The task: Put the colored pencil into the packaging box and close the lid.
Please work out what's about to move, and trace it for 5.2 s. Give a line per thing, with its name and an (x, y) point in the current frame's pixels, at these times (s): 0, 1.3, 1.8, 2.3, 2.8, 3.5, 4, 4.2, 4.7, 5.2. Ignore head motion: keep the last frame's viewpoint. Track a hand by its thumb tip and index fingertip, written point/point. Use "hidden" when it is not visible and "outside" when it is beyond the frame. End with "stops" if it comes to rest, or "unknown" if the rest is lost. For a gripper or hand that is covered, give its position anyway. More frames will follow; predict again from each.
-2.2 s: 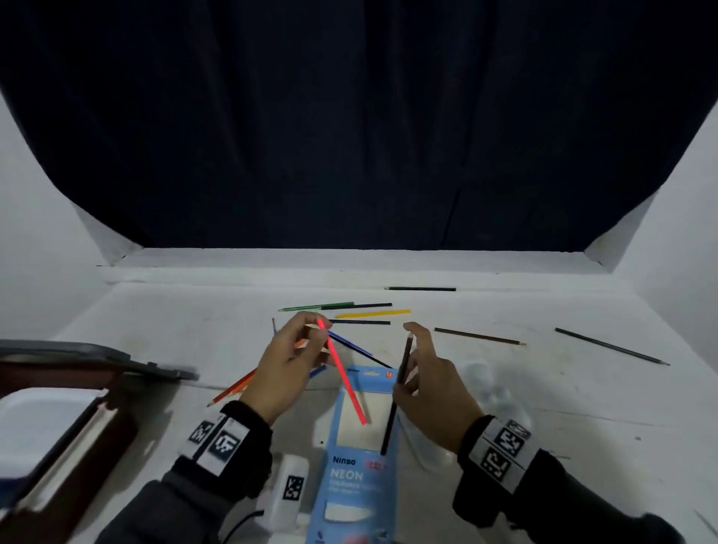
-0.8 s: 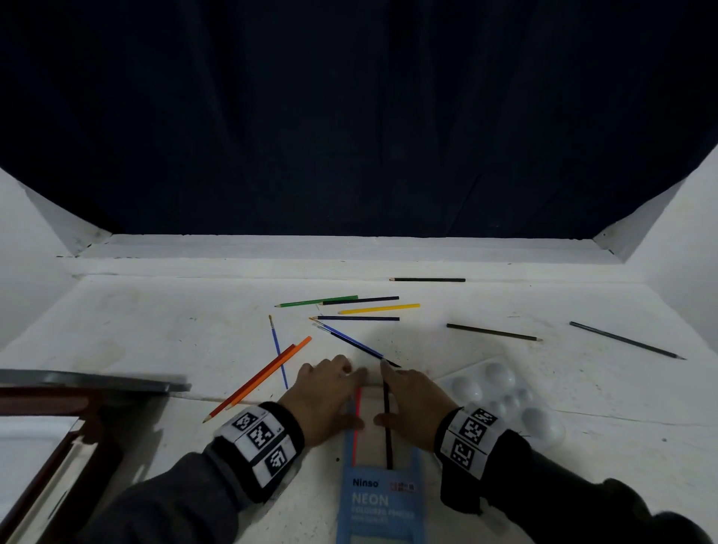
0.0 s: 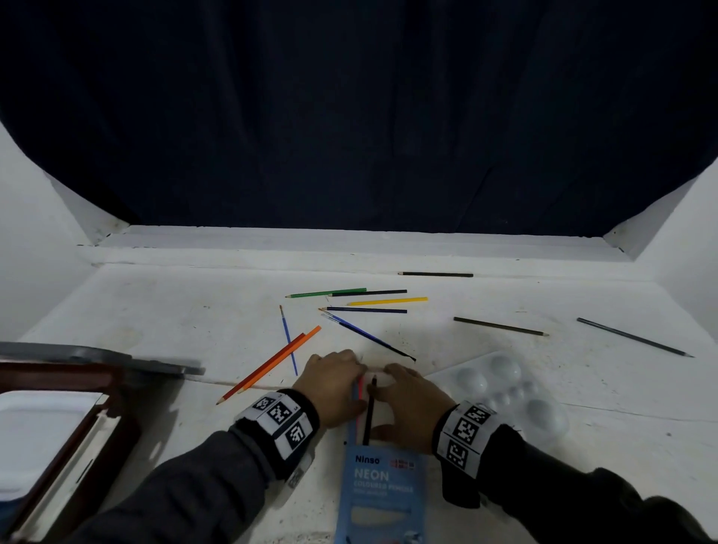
neon pink pencil: (359, 393) (351, 377) (338, 391) stops
dark maroon pencil: (370, 412) (356, 416) (347, 437) stops
blue pencil: (331, 367) (331, 367) (331, 367) (301, 386) (235, 415) (215, 394) (352, 384) (359, 385) (357, 423) (353, 434)
red pencil: (263, 368) (263, 368) (263, 368) (263, 368) (232, 382) (262, 337) (389, 388) (392, 396) (381, 398) (361, 418)
left hand: (368, 400)/(366, 377) (357, 434)/(352, 400) (347, 457)/(343, 412) (279, 407)/(275, 400) (204, 427)/(200, 432) (188, 363)/(201, 352) (341, 332)/(339, 319) (357, 333)/(356, 323) (367, 388)/(352, 379) (357, 447)/(351, 399)
right hand: (369, 430)/(366, 388) (368, 434)/(357, 383) (346, 459)/(341, 411) (344, 381)/(334, 370) (279, 363)/(265, 365) (285, 338)/(284, 336) (383, 377)/(377, 348) (386, 396)/(379, 358) (380, 398)/(375, 359) (360, 418)/(357, 400)

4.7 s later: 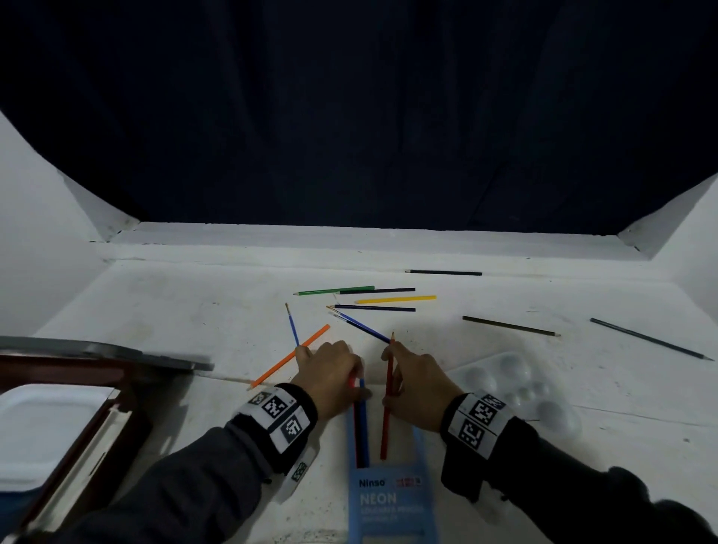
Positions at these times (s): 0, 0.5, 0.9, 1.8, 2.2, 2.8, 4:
red pencil: (388, 397) (368, 416) (364, 431) stops
orange pencil: (289, 357) (289, 357) (289, 357) (298, 348) (299, 348) (281, 350) (368, 420)
dark purple pencil: (374, 307) (374, 307) (374, 307) (374, 307) (361, 306) (372, 318) (396, 387)
left hand: (374, 386)/(359, 377) (363, 445)/(357, 397) (359, 460)/(352, 413) (295, 369)/(289, 351) (274, 366)/(273, 366) (271, 326)/(267, 318) (380, 396)/(359, 381)
right hand: (386, 396)/(382, 358) (366, 416)/(363, 398) (369, 441)/(358, 450) (387, 348)/(379, 350) (383, 309)/(377, 307) (394, 322)/(391, 318) (403, 398)/(395, 372)

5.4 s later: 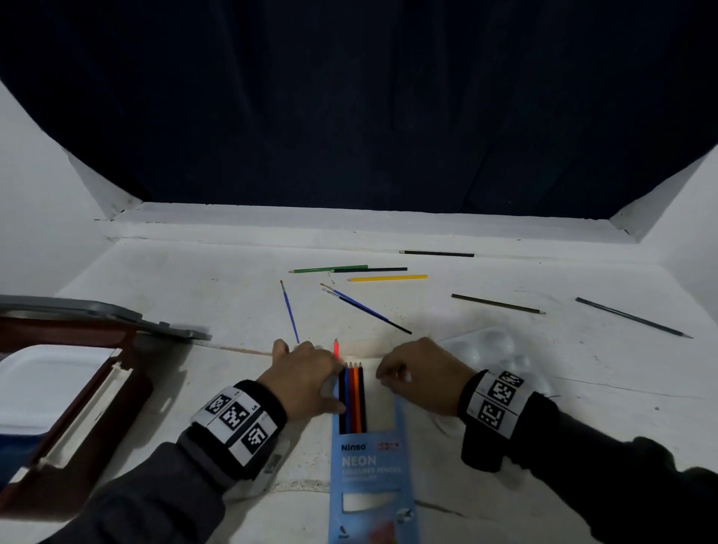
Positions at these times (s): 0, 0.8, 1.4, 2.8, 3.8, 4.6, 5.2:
yellow pencil: (388, 278) (404, 276) (396, 278) (366, 379) (366, 395) stops
brown pencil: (498, 304) (493, 303) (490, 304) (389, 361) (373, 399) stops
left hand: (350, 406)/(341, 376) (377, 286)/(386, 275) (367, 276)/(381, 274) (376, 340)/(366, 323) (361, 416)/(355, 384) (448, 283)/(447, 265) (432, 266)/(430, 255)
right hand: (383, 377)/(377, 380) (519, 313)/(507, 295) (515, 309)/(512, 313) (385, 331)/(387, 297) (367, 386)/(381, 389) (552, 312)/(547, 298) (601, 308)/(587, 308)

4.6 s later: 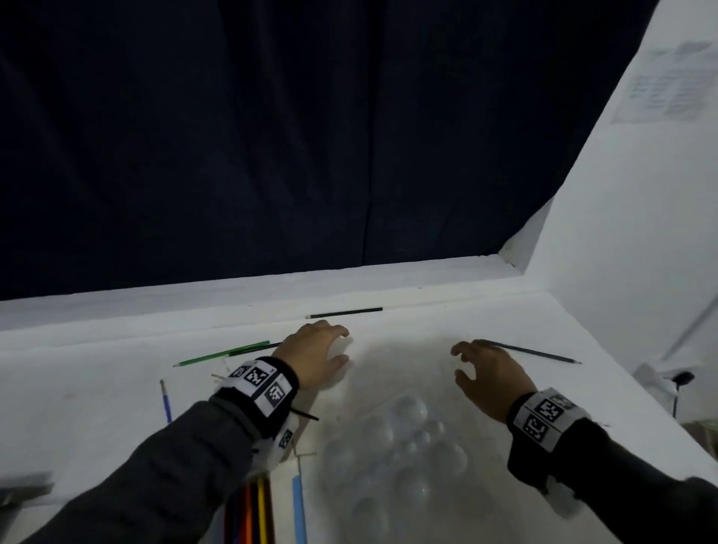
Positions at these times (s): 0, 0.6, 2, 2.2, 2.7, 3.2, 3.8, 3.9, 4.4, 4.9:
black pencil: (344, 312) (358, 310) (346, 310) (364, 308) (380, 310) (377, 325) (262, 424) (230, 470) (234, 475) (284, 485)
dark green pencil: (531, 352) (528, 351) (408, 364) (407, 364) (411, 366) (424, 374) (351, 395) (339, 423) (315, 413) (316, 392)
left hand: (347, 356)/(347, 333) (340, 329)/(338, 316) (306, 323)/(311, 324) (314, 327)/(321, 323) (350, 325)/(349, 319) (339, 326)/(347, 329) (216, 380)/(213, 361) (186, 419)/(182, 398) (182, 433)/(185, 415) (267, 426)/(266, 423)
right hand: (454, 369)/(448, 354) (502, 349)/(491, 350) (390, 357)/(387, 334) (390, 357)/(387, 334) (392, 360)/(387, 334) (433, 362)/(428, 363) (372, 407)/(340, 395) (354, 430)/(330, 423) (316, 433)/(304, 447) (292, 420)/(294, 423)

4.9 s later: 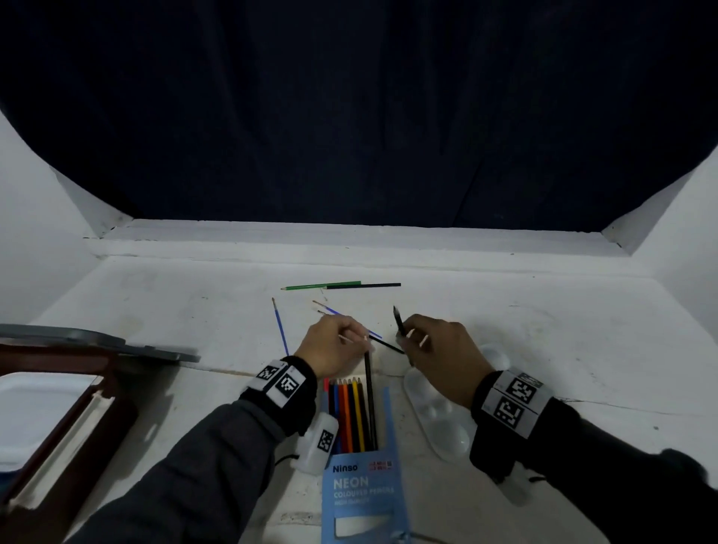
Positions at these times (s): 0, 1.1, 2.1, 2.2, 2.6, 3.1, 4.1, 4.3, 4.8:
black pencil: (371, 398) (375, 420) (375, 420) (375, 420) (375, 420) (375, 420) (375, 420) hidden hidden
dark green pencil: (402, 331) (380, 399) (383, 418) stops
bright green pencil: (321, 285) (321, 285) (321, 285) (321, 285) (329, 281) (331, 295) (357, 364) (362, 364) (376, 423)
dark navy pencil: (363, 286) (363, 286) (363, 286) (363, 286) (357, 282) (373, 303) (390, 336) (381, 331) (379, 384)
left hand: (370, 343)/(369, 340) (346, 426)/(348, 387) (338, 365)/(339, 361) (322, 323)/(328, 315) (300, 286)/(301, 293) (302, 293)/(304, 290) (350, 324)/(344, 340) (361, 329)/(350, 343) (372, 403)/(359, 376)
right hand: (401, 337)/(401, 340) (373, 401)/(370, 375) (366, 346)/(371, 346) (374, 319)/(376, 322) (384, 290)/(376, 273) (398, 307)/(389, 299) (386, 343)/(385, 311) (381, 329)/(384, 314) (377, 373)/(382, 360)

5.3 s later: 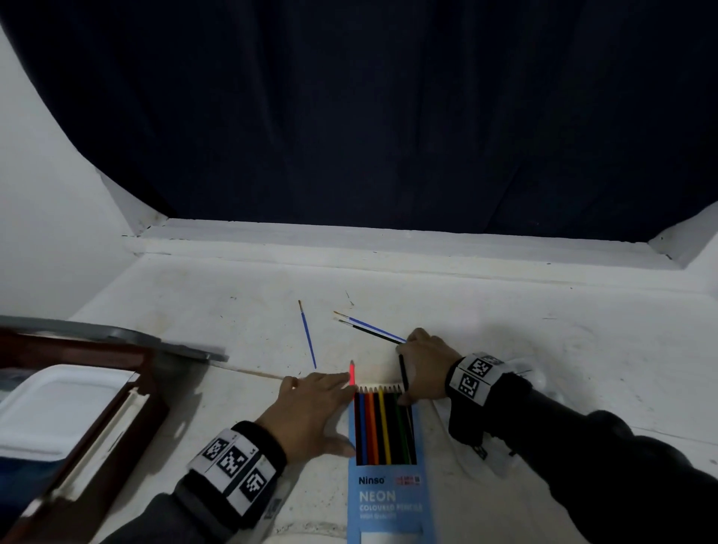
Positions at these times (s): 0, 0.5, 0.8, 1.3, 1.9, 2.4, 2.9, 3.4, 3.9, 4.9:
neon pink pencil: (352, 374) (352, 374) (352, 396) (354, 294) (350, 354) hidden hidden hidden hidden hidden
dark maroon pencil: (358, 427) (358, 427) (358, 406) (359, 358) (359, 360) hidden hidden hidden hidden hidden
blue pencil: (365, 427) (365, 427) (360, 425) (363, 350) (363, 349) (363, 365) hidden hidden hidden hidden
red pencil: (369, 427) (369, 427) (366, 425) (370, 350) (370, 349) (369, 365) (368, 466) (358, 496) (324, 487) hidden
orange pencil: (374, 427) (374, 427) (372, 425) (377, 350) (377, 348) (377, 364) (376, 465) (366, 494) (332, 484) hidden
dark purple pencil: (379, 427) (379, 427) (377, 426) (383, 351) (385, 349) (385, 365) hidden hidden hidden hidden
yellow pencil: (385, 427) (385, 427) (383, 425) (390, 350) (392, 348) (392, 363) (392, 463) (382, 492) (348, 474) hidden
brown pencil: (390, 427) (390, 427) (389, 427) (398, 352) (400, 350) hidden hidden hidden hidden hidden
dark green pencil: (405, 428) (405, 428) (408, 400) (414, 342) (418, 339) hidden hidden hidden hidden hidden
bright green pencil: (399, 427) (399, 427) (400, 438) (414, 356) (420, 358) (422, 385) hidden hidden hidden hidden
dark navy pencil: (407, 398) (412, 430) (411, 446) (434, 353) (443, 355) hidden hidden hidden hidden hidden
blue colored pencil box: (388, 480) (388, 480) (388, 486) (389, 429) (394, 434) (394, 449) (393, 486) outside (329, 520) outside
left hand: (358, 445)/(360, 378) (365, 442)/(364, 385) (371, 421)/(367, 385) (357, 348)/(362, 276) (352, 318)/(355, 264) (356, 345)/(367, 320) (352, 411)/(359, 386) (345, 488)/(345, 455) (257, 479)/(259, 432) outside
right hand: (396, 403)/(403, 359) (399, 407)/(410, 390) (395, 417)/(399, 392) (407, 365)/(411, 289) (411, 358)/(413, 276) (420, 347)/(409, 329) (417, 397)/(407, 386) (412, 478)/(394, 446) (353, 475)/(328, 432) outside

